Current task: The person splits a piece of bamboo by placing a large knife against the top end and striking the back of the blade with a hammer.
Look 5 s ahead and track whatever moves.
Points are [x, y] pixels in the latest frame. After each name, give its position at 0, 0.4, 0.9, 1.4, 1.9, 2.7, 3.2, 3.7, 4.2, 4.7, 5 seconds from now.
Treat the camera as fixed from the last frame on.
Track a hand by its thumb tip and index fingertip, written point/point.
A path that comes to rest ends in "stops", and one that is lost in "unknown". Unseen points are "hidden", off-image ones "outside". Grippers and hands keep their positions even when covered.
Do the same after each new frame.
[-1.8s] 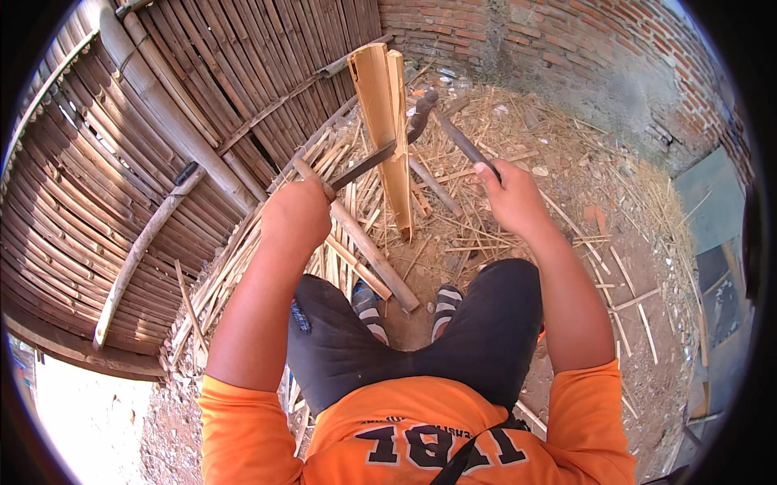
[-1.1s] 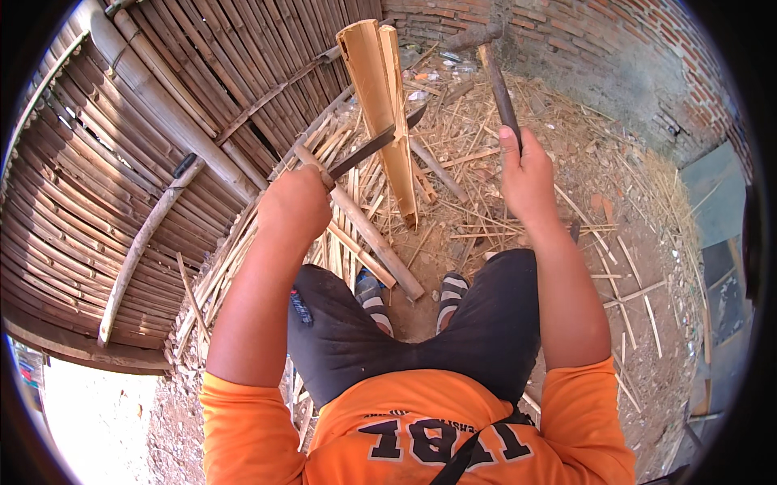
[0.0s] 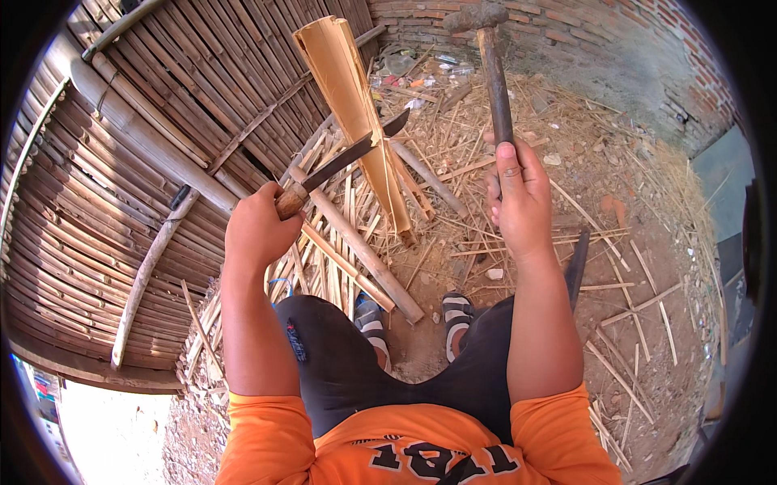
large knife with wooden handle: [340, 161] [348, 146] [352, 158] [353, 161] [340, 159] [341, 162] [335, 162] [353, 164] [365, 170] stops
hammer with dark handle: [497, 82] [495, 105] [484, 88] [474, 119] [447, 142] [445, 128] [465, 97] [462, 110] [452, 143] [483, 126] [462, 148]
long half-round bamboo piece: [362, 131] [372, 116] [380, 120] [384, 129] [364, 130] [367, 131] [358, 134] [377, 134] [390, 129] [383, 133] [391, 129]
left hand: [301, 212]/[279, 202] [319, 180]/[290, 177] [324, 193]/[299, 191] [327, 195]/[302, 193] [318, 190]/[294, 191] [316, 193]/[290, 192] [313, 195]/[288, 197] [328, 204]/[302, 200] [321, 217]/[303, 210] [315, 221]/[305, 208] [320, 217]/[309, 206]
right hand: [505, 145]/[486, 152] [520, 161]/[528, 129] [484, 161]/[480, 139] [495, 174]/[484, 185] [479, 174]/[475, 195] [475, 163]/[467, 183] [486, 147]/[478, 179] [487, 157]/[488, 178] [485, 174]/[489, 195] [502, 171]/[504, 189] [487, 182]/[492, 201]

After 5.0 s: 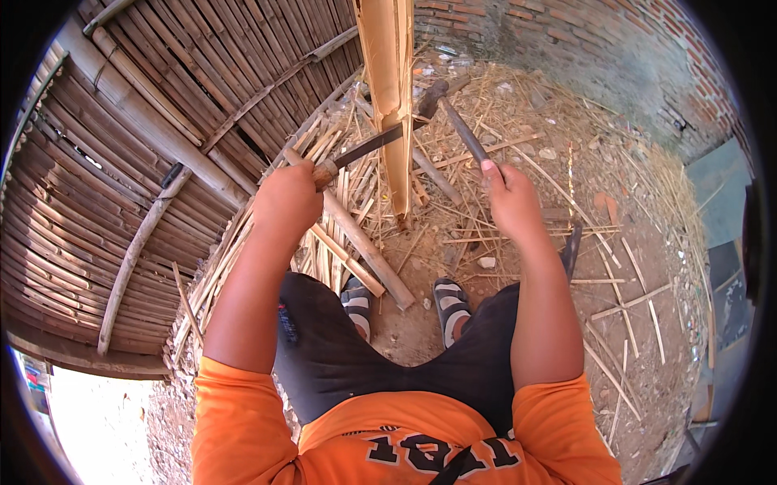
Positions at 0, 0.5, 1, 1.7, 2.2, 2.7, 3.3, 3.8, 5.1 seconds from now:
large knife with wooden handle: [367, 147] [363, 148] [363, 151] [361, 164] [368, 174] [365, 173] [353, 166] [365, 173] [368, 186]
hammer with dark handle: [463, 129] [484, 108] [499, 87] [446, 147] [438, 152] [459, 147] [454, 144] [457, 120] [425, 167]
long half-round bamboo piece: [392, 107] [383, 111] [385, 114] [374, 115] [389, 111] [379, 112] [357, 108] [378, 111] [377, 116]
left hand: [315, 192]/[305, 180] [310, 191]/[300, 181] [307, 197]/[304, 187] [302, 201]/[304, 195] [315, 210]/[315, 202] [314, 211]/[314, 203] [304, 205]/[306, 199] [316, 209]/[317, 205] [322, 217]/[324, 214]
right hand: [486, 162]/[490, 182] [499, 152]/[494, 173] [499, 145]/[494, 165] [467, 174]/[477, 197] [459, 181]/[471, 197] [474, 177]/[482, 196] [471, 175]/[478, 188] [468, 161]/[474, 179] [447, 194]/[460, 208]

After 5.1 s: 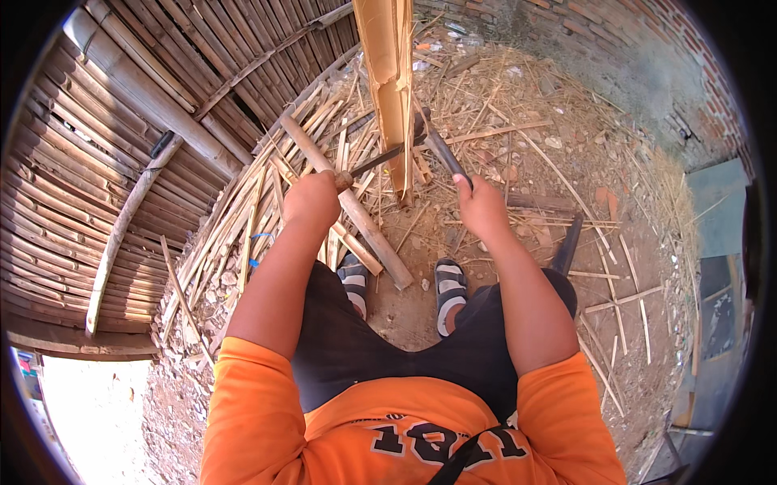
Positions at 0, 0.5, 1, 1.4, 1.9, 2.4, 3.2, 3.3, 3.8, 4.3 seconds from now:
hammer with dark handle: [439, 145] [456, 147] [451, 135] [439, 160] [445, 148] [475, 131] [487, 97] [477, 104] [446, 134] [430, 158]
long half-round bamboo piece: [392, 87] [378, 90] [390, 85] [399, 93] [393, 88] [392, 87] [390, 96] [396, 101] [396, 102] [388, 100]
left hand: [325, 191]/[327, 187] [326, 196]/[324, 190] [330, 195]/[330, 191] [333, 199]/[334, 195] [337, 198]/[333, 192] [355, 194]/[333, 187] [347, 194]/[333, 190] stops
right hand: [461, 176]/[472, 191] [467, 173]/[475, 189] [464, 163]/[471, 176] [455, 178]/[465, 193] [456, 173]/[463, 188] [480, 153]/[474, 171] [481, 140]/[474, 158] [470, 148]/[468, 165] [459, 162]/[462, 179] [449, 171]/[457, 187]

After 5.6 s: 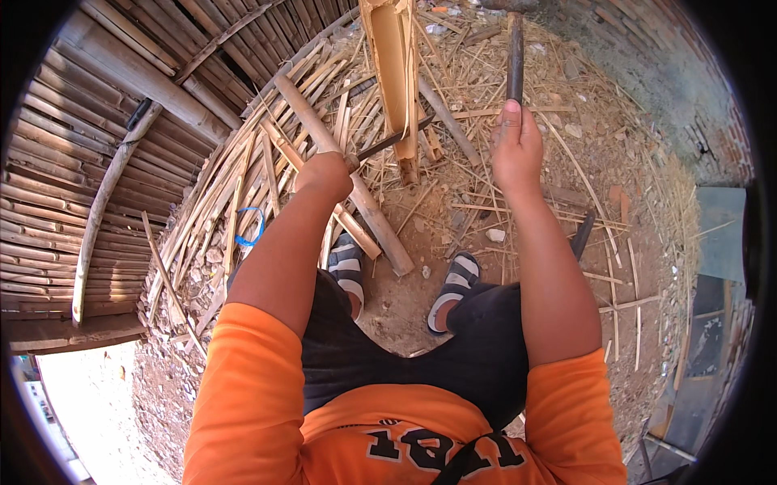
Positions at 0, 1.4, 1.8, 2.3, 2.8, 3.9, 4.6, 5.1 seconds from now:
large knife with wooden handle: [386, 143] [397, 158] [399, 150] [405, 145] [400, 139] [407, 150] stops
hammer with dark handle: [515, 61] [465, 145] [537, 85] [470, 142] [479, 140] [508, 115] [501, 117] [510, 116]
long half-round bamboo piece: [397, 67] [456, 70] [435, 78] [436, 72] [410, 78] [434, 84] stops
left hand: [339, 180]/[336, 174] [351, 179]/[349, 174] [360, 177]/[350, 172] [368, 170]/[356, 167] [358, 172]/[354, 170] [364, 181]/[362, 176] [366, 169]/[365, 168] [366, 174]/[367, 169]
right hand: [502, 110]/[491, 128] [468, 156]/[467, 170] [532, 126]/[517, 141] [482, 169]/[485, 187] [485, 168]/[489, 187] [495, 157]/[494, 173] [499, 152]/[496, 173] [491, 158]/[491, 176]

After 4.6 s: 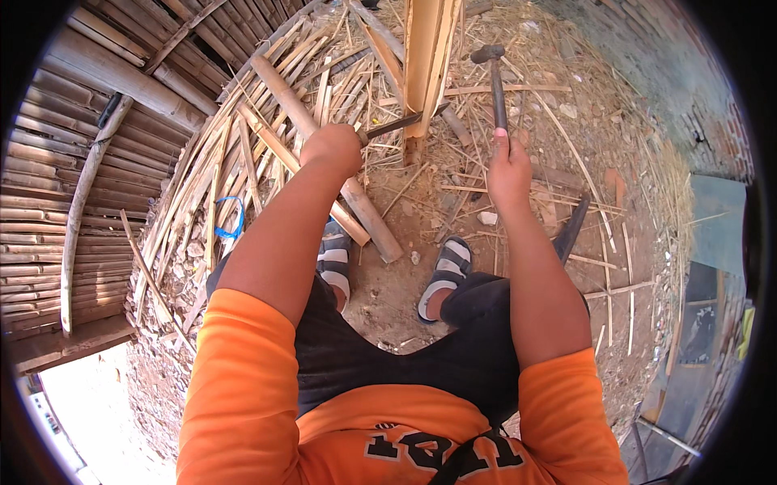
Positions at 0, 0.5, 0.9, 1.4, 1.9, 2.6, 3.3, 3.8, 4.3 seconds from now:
hammer with dark handle: [498, 93] [508, 93] [500, 89] [469, 131] [455, 139] [505, 92] [453, 136] [470, 156] [458, 119]
left hand: [348, 151]/[348, 150] [349, 156]/[350, 151] [358, 159]/[356, 154] [358, 159]/[356, 155] [357, 163]/[354, 160] stops
right hand: [495, 132]/[491, 154] [487, 138]/[485, 157] [487, 134]/[485, 152] [473, 152]/[477, 171] [465, 157]/[471, 177] [487, 132]/[484, 153] [466, 156]/[473, 173] [477, 177]/[481, 194] [470, 149]/[474, 168]

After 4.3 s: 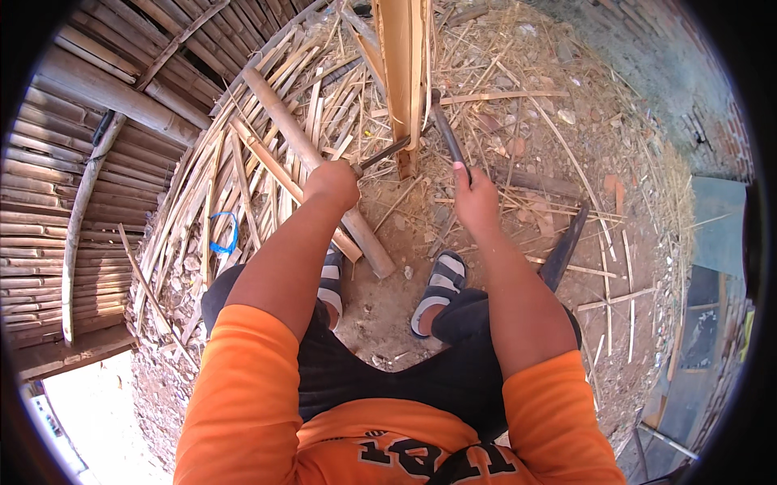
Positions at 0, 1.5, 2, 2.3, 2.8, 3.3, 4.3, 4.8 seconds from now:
large knife with wooden handle: [387, 152] [389, 156] [387, 151] [386, 154] [394, 157] [394, 160] [394, 161] [389, 184]
hammer with dark handle: [447, 133] [445, 155] [456, 128] [470, 108] [475, 109] [446, 153] [449, 156] [435, 166]
long half-round bamboo piece: [404, 65] [409, 75] [401, 73] [402, 79] [428, 75] [416, 86] [414, 87] [393, 90]
left hand: [345, 186]/[341, 181] [349, 188]/[349, 184] [352, 184]/[350, 179] [350, 187]/[349, 183] [359, 187]/[356, 183] [356, 186]/[353, 184] [360, 192]/[356, 188] [354, 209]/[351, 203]
right hand: [458, 164]/[464, 183] [459, 173]/[461, 191] [459, 156]/[463, 175] [463, 147]/[465, 167] [477, 137]/[472, 154] [458, 168]/[463, 185] [456, 175]/[461, 192] [448, 180]/[455, 197]

